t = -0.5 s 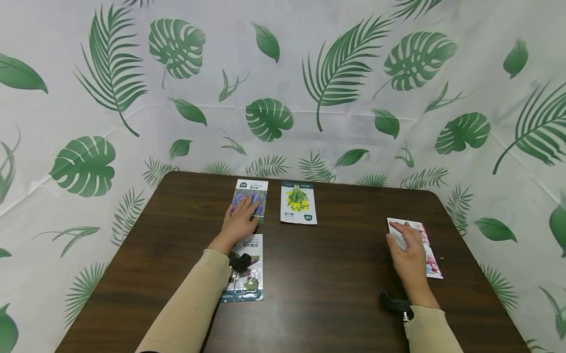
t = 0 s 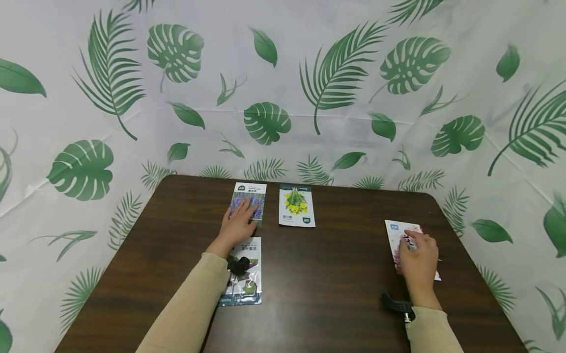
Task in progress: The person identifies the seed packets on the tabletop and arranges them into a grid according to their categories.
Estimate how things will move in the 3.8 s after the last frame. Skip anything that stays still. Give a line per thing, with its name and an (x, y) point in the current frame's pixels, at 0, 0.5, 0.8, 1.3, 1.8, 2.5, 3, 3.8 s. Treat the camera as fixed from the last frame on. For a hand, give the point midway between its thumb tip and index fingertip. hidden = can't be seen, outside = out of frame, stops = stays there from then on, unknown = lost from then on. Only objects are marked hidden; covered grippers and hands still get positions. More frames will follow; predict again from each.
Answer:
white seed packet with pink blossoms: (412, 250) (411, 250) (406, 248) (397, 249) (387, 252) (364, 256) (344, 264) (315, 274)
right hand: (407, 235) (404, 242) (401, 244) (393, 245) (384, 246) (361, 252) (340, 260) (313, 271)

